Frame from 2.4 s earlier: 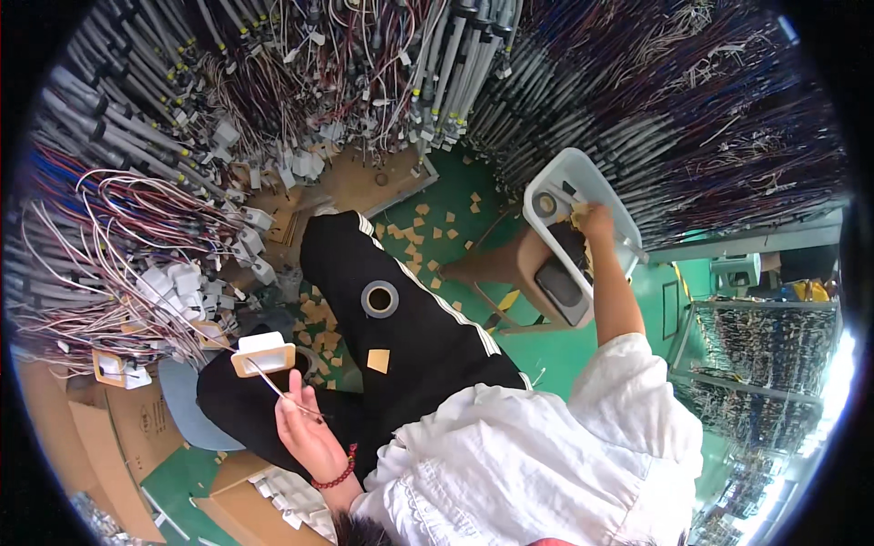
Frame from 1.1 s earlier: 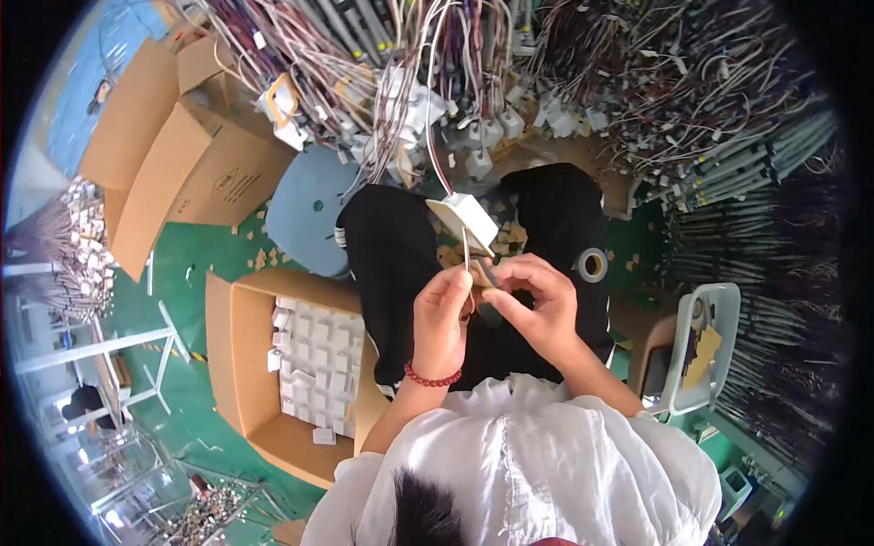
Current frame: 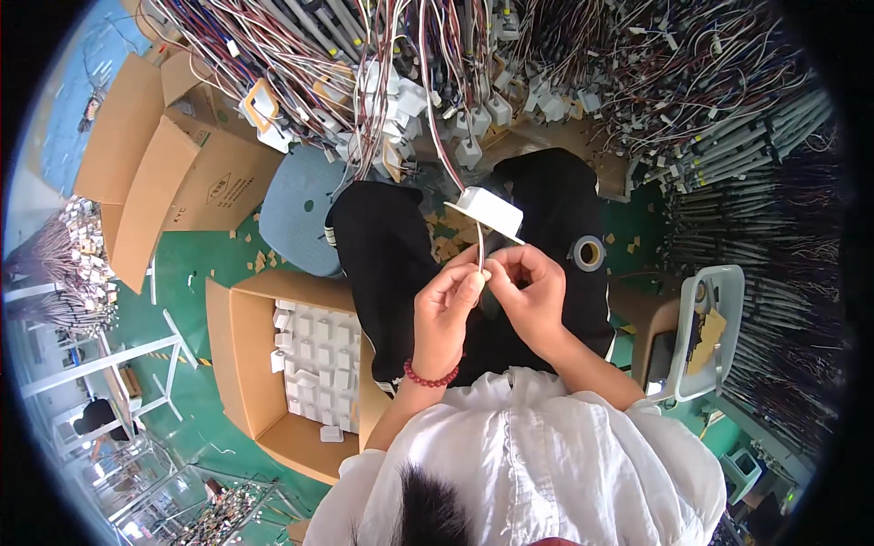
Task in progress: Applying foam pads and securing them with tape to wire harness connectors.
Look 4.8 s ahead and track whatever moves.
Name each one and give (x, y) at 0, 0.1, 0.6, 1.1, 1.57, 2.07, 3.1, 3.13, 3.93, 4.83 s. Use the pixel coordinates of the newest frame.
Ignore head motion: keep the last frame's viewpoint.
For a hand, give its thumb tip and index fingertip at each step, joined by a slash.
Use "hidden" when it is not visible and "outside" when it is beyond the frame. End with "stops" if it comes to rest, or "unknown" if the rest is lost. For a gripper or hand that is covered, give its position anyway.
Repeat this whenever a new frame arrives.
white plastic cover with yellow rim: (486, 214) (478, 211) (453, 207) (423, 169) (444, 169) (440, 169) (448, 174) (450, 173) (448, 232) (462, 321)
red and white wire lead: (440, 150) (438, 147) (421, 146) (420, 112) (430, 111) (429, 112) (436, 115) (436, 113) (412, 149) (463, 190)
gray foam pad: (490, 265) (492, 253) (513, 249) (487, 171) (460, 249) (462, 254) (484, 261) (484, 260) (468, 255) hidden
left hand: (475, 280)/(487, 275) (474, 277)/(484, 272) (455, 265)/(461, 259) (447, 272)/(457, 267) (454, 275)/(465, 271) (458, 274)/(468, 273) (455, 283)/(454, 282) (443, 277)/(442, 277) (423, 206)/(424, 173) (469, 322)/(436, 242)
right hand: (489, 266)/(495, 268) (490, 268)/(494, 269) (542, 254)/(538, 261) (509, 190)/(499, 192) (486, 248)/(477, 250) (487, 253)/(480, 258) (480, 252)/(468, 261) (483, 250)/(469, 259) (477, 269)/(478, 261) (462, 293)/(456, 287)

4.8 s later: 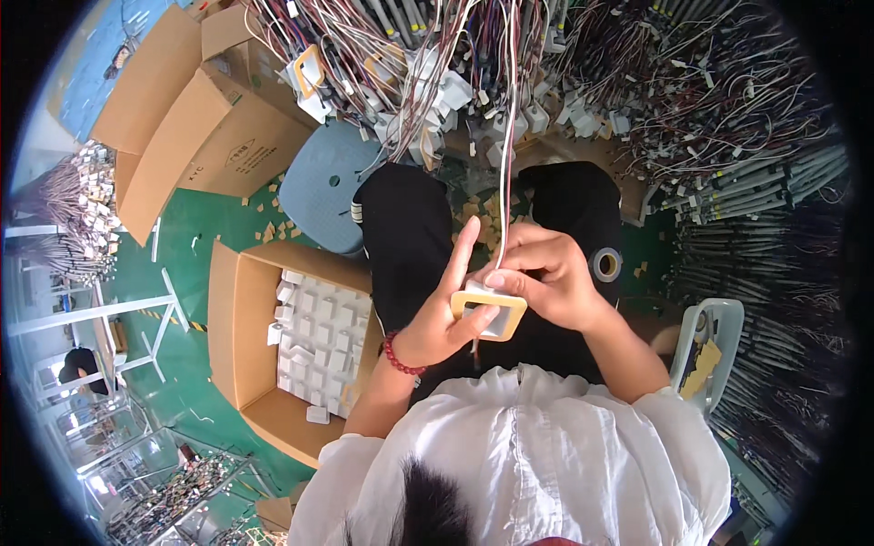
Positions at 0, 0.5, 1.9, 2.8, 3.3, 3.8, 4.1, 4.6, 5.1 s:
white plastic cover with yellow rim: (488, 311) (494, 312) (491, 279) (490, 313) (498, 333) (497, 338) (486, 314) (469, 327) (496, 308)
red and white wire lead: (505, 184) (517, 191) (464, 174) (497, 196) (535, 201) (545, 203) (552, 201) (527, 207) (540, 208)
gray tape roll: (606, 265) (606, 265) (606, 265) (571, 298) (536, 305) (540, 317) (540, 309) (551, 341) (546, 315)
left hand: (493, 313)/(469, 232) (499, 310)/(468, 229) (482, 273)/(480, 229) (503, 354)/(483, 235) (503, 346)/(487, 212) (498, 341)/(506, 206) (493, 310)/(492, 268) (486, 316)/(486, 301) (481, 307)/(472, 314)
right hand: (493, 283)/(487, 277) (500, 295)/(491, 282) (602, 293)/(614, 247) (573, 329)/(557, 279) (548, 353)/(509, 295) (551, 363)/(516, 313) (543, 352)/(506, 284) (562, 379)/(521, 322) (561, 339)/(524, 311)

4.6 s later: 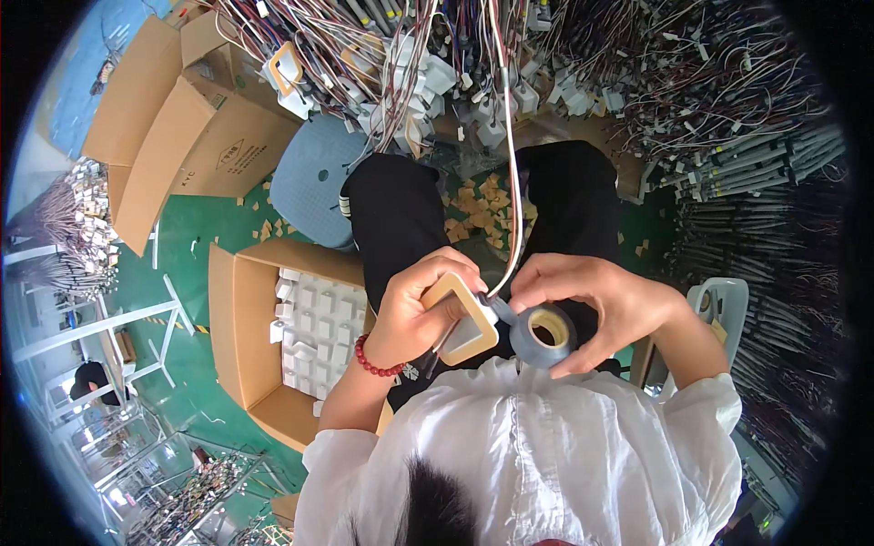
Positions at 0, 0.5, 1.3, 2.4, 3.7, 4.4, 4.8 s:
white plastic cover with yellow rim: (460, 319) (488, 298) (471, 321) (454, 276) (466, 338) (460, 335) (472, 311)
gray tape roll: (544, 334) (537, 305) (498, 282) (515, 269) (485, 287) (516, 298) (566, 275)
left hand: (478, 307)/(477, 291) (472, 298)/(463, 306) (464, 305)/(439, 310) (479, 302)/(469, 303) (472, 320)/(448, 322) (466, 315)/(450, 307) (460, 297)/(471, 288)
right hand: (558, 371)/(513, 314) (556, 330)/(517, 300) (515, 315)/(482, 242) (532, 218)/(498, 283) (514, 321)/(476, 264) (518, 322)/(474, 264) (507, 301)/(503, 299)

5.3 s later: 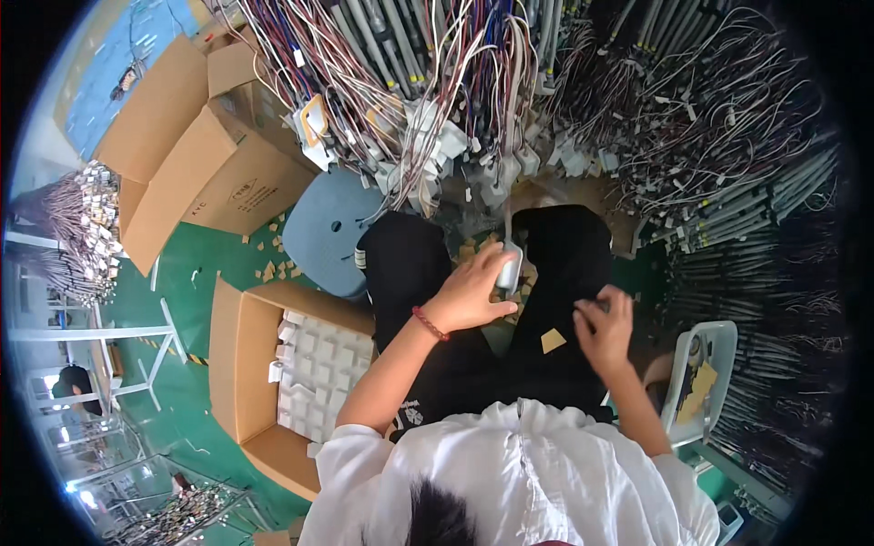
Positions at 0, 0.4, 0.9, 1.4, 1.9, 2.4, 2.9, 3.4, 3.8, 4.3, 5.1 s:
red and white wire lead: hidden hidden hidden (454, 170) (475, 208) (521, 200) (485, 198) (516, 229) (581, 258) (583, 261) (565, 252)
white plastic cover with yellow rim: hidden hidden hidden hidden hidden hidden (297, 398) (396, 338) (430, 340) (425, 346) (418, 359)
left hand: (506, 291)/(505, 252) (435, 155)/(404, 128) (412, 157)/(403, 143) (392, 160)/(373, 130) (410, 328)/(417, 335) (315, 368)/(311, 370) (307, 389)/(297, 392) (380, 365)/(401, 310) (419, 356)/(435, 312) (430, 364)/(419, 320) (433, 368)/(398, 349)
right hand: (583, 316)/(584, 304) (568, 324)/(574, 299) (429, 160)/(432, 154) (432, 197)/(416, 202) (463, 230)/(444, 218) (473, 292)/(469, 297) (460, 305)/(465, 293) (435, 319)/(435, 305) (468, 340)/(473, 324) (466, 353)/(472, 342) (459, 349)/(459, 324)

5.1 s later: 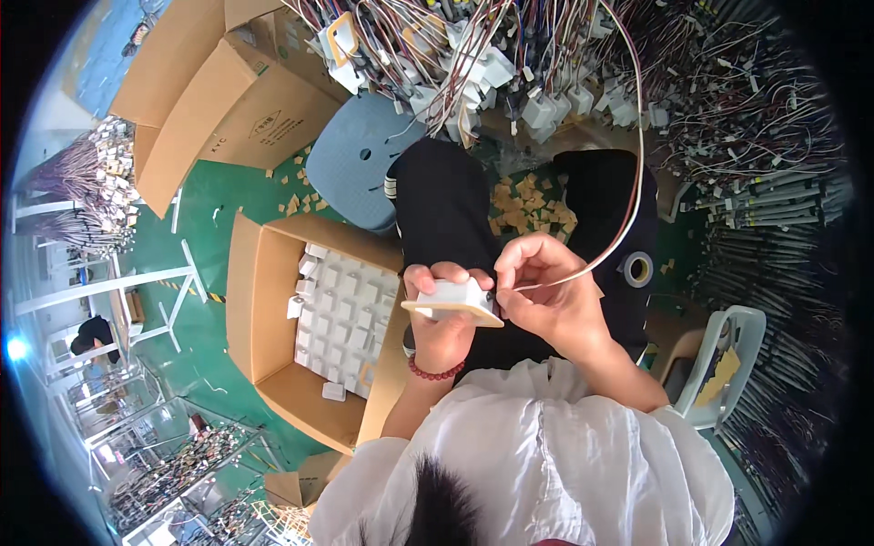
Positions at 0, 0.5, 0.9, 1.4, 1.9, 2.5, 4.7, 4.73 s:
red and white wire lead: (636, 198) (635, 202) (630, 189) (644, 182) (608, 169) (623, 152) stops
white plastic cover with yellow rim: (453, 303) (458, 314) (467, 290) (473, 265) (481, 265) (492, 244) (594, 206) (595, 206)
left hand: (470, 314)/(430, 289) (443, 315)/(431, 312) (476, 296)/(448, 270) (453, 266)/(438, 236) (497, 263)/(484, 261) (498, 250)/(494, 239) (516, 267)/(556, 245) (524, 275)/(556, 247)
right hand: (503, 295)/(507, 266) (501, 294)/(500, 261) (510, 277)/(517, 266) (532, 244)/(513, 241) (523, 243)/(502, 241) (508, 238)/(502, 235) (539, 258)/(538, 264) (539, 258)/(539, 266)

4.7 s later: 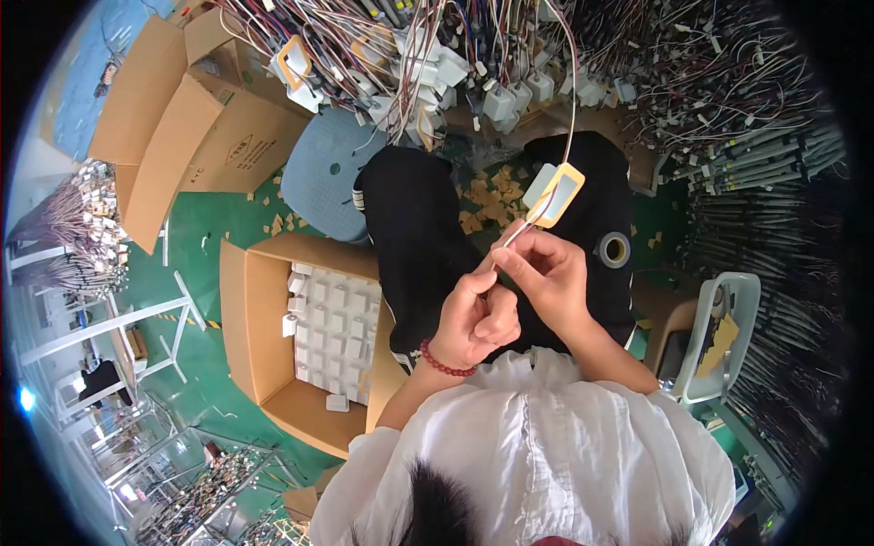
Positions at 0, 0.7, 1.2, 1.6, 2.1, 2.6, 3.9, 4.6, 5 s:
red and white wire lead: (571, 130) (528, 141) (519, 143) (524, 145) (540, 143) (548, 145) (531, 118) (561, 133) (528, 131)
white plastic cover with yellow rim: (553, 194) (517, 195) (502, 203) (514, 205) (533, 213) (547, 212) (518, 194) (552, 197) (507, 196)
gray foam pad: hidden hidden hidden hidden hidden hidden (703, 320) (606, 271) (519, 259)
left hand: (489, 271)/(518, 240) (444, 311)/(471, 262) (448, 327)/(470, 270) (451, 330)/(476, 274) (484, 275)/(487, 268) (500, 275)/(507, 283) (481, 248)/(495, 253) (523, 256)/(536, 254) (491, 256)/(507, 257)
right hand: (501, 254)/(503, 261) (495, 257)/(477, 248) (499, 266)/(488, 256) (506, 270)/(499, 262) (511, 290)/(521, 279) (541, 282)/(536, 260) (702, 325)/(709, 323) (612, 287)/(623, 253) (534, 284)/(536, 257)

